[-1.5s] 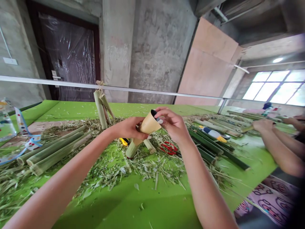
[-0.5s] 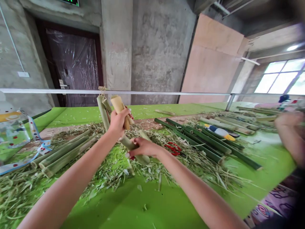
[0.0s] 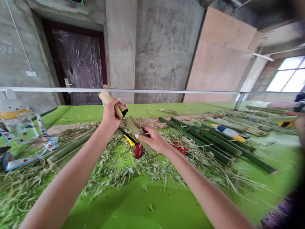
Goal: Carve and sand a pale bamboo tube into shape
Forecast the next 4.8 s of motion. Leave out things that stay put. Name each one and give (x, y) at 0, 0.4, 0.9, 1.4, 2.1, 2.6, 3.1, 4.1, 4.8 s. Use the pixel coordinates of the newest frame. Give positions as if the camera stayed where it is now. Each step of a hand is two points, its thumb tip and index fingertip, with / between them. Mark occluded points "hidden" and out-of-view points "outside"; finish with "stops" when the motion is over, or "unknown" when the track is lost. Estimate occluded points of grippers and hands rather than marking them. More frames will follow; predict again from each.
tan curled sandpaper sheet: (112, 104) (114, 105) (132, 112) (129, 111) (133, 115) (113, 92) (81, 100) (79, 101) (96, 102)
short pale bamboo tube: (141, 135) (135, 123) (142, 127) (140, 129) (142, 131) (120, 122) (96, 115) (93, 125) (110, 116)
left hand: (121, 100)/(118, 102) (123, 100)/(121, 103) (141, 110)/(138, 111) (139, 109)/(136, 110) (144, 116)/(140, 118) (128, 95)/(123, 96) (90, 94)/(85, 95) (90, 96)/(87, 96) (102, 97)/(97, 95)
right hand: (136, 137)/(135, 135) (136, 136)/(136, 133) (138, 133)/(140, 130) (135, 141)/(139, 140) (138, 138)/(139, 133) (112, 126)/(115, 125) (96, 125)/(96, 122) (92, 139)/(96, 136) (109, 126)/(110, 123)

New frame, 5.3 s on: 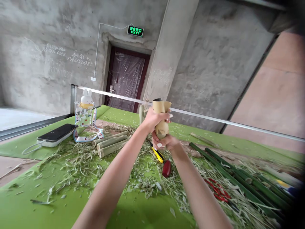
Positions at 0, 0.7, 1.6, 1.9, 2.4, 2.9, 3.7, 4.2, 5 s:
tan curled sandpaper sheet: (161, 116) (151, 112) (152, 101) (151, 103) (152, 102) (152, 104) (168, 114) (165, 109) (157, 100)
short pale bamboo tube: (161, 134) (154, 134) (155, 119) (154, 120) (154, 125) (154, 123) (169, 133) (167, 131) (170, 124)
left hand: (171, 116)/(169, 112) (161, 110)/(160, 105) (165, 102)/(159, 97) (161, 104)/(156, 100) (162, 102)/(156, 101) (161, 103)/(156, 102) (173, 117)/(162, 103) (170, 110)/(164, 110) (156, 100)/(152, 103)
right hand: (159, 145)/(158, 141) (146, 139)/(148, 136) (151, 123)/(152, 123) (149, 126)/(150, 124) (146, 128)/(148, 126) (148, 126)/(149, 125) (162, 133)/(162, 133) (161, 132)/(161, 131) (163, 121)/(162, 122)

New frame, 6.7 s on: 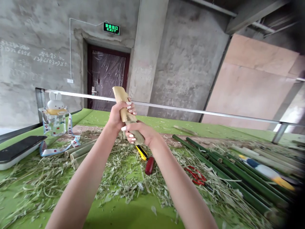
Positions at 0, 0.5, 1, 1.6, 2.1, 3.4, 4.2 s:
tan curled sandpaper sheet: (122, 104) (120, 104) (123, 102) (128, 99) (135, 98) (133, 101) (107, 100)
short pale bamboo tube: (134, 128) (131, 120) (134, 129) (133, 126) (138, 123) (137, 129) (127, 117)
right hand: (124, 129)/(126, 129) (129, 129)/(131, 127) (127, 135)/(129, 132) (128, 132)/(129, 132) (132, 128)/(132, 127) (126, 127)/(129, 123) (130, 131)/(133, 125)

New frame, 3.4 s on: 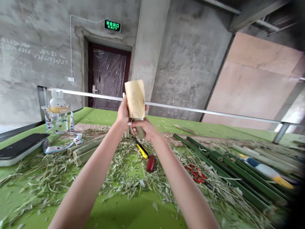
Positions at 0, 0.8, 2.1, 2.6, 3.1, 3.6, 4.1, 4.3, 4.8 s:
tan curled sandpaper sheet: (135, 99) (109, 99) (133, 113) (120, 105) (117, 104) (119, 103) (117, 102) (116, 104) (119, 99)
short pale bamboo tube: (139, 127) (129, 116) (133, 136) (132, 123) (129, 121) (130, 127) (132, 130) (132, 132) (130, 120)
left hand: (132, 95)/(139, 101) (116, 98)/(110, 98) (137, 118)/(136, 115) (131, 107)/(125, 107) (128, 105)/(124, 106) (128, 106)/(125, 107) (128, 105)/(123, 108) (126, 107)/(122, 107) (132, 102)/(127, 104)
right hand: (128, 126)/(131, 121) (132, 129)/(135, 124) (142, 123)/(141, 118) (135, 128)/(136, 125) (131, 129)/(132, 127) (126, 135)/(128, 132) (126, 138)/(128, 136) (126, 141)/(129, 137) (131, 129)/(131, 127)

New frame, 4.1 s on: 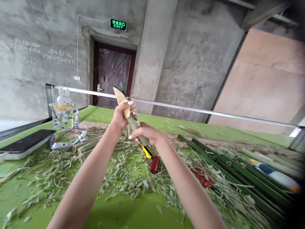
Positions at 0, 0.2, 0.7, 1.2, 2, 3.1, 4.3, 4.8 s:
tan curled sandpaper sheet: (122, 101) (122, 102) (125, 97) (125, 95) (131, 97) (132, 96) (118, 101) (131, 95)
short pale bamboo tube: (137, 129) (137, 131) (135, 119) (137, 124) (139, 129) (146, 112) (147, 109) (145, 112)
left hand: (133, 103)/(128, 106) (132, 105)/(127, 106) (137, 100)/(133, 102) (136, 98)/(131, 100) (140, 101)/(138, 106) (128, 91)/(136, 95) (119, 103)/(119, 96) (137, 107)/(135, 105)
right hand: (131, 137)/(132, 135) (131, 140)/(134, 136) (136, 128)/(136, 126) (129, 131)/(131, 129) (132, 135)/(134, 133) (149, 120)/(152, 116) (154, 118)/(155, 113) (153, 120)/(154, 115)

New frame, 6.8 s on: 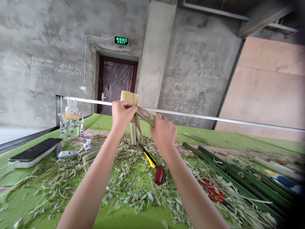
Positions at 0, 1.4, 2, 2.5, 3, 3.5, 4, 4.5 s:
tan curled sandpaper sheet: (129, 101) (135, 98) (133, 99) (132, 100) (123, 104) (148, 118) (137, 116) (131, 118)
short pale bamboo tube: (146, 116) (149, 117) (148, 119) (148, 119) (154, 116) (151, 132) (148, 125) (142, 130)
left hand: (134, 108)/(136, 109) (142, 111)/(140, 110) (138, 111)/(139, 111) (139, 111)/(139, 110) (130, 106)/(129, 107) (150, 116)/(149, 112) (142, 111)/(138, 113) (132, 110)/(130, 113)
right hand: (154, 126)/(156, 121) (156, 125)/(158, 121) (153, 127)/(154, 122) (155, 127)/(155, 122) (150, 127)/(153, 125) (147, 135)/(146, 132) (149, 130)/(148, 127) (142, 134)/(144, 132)

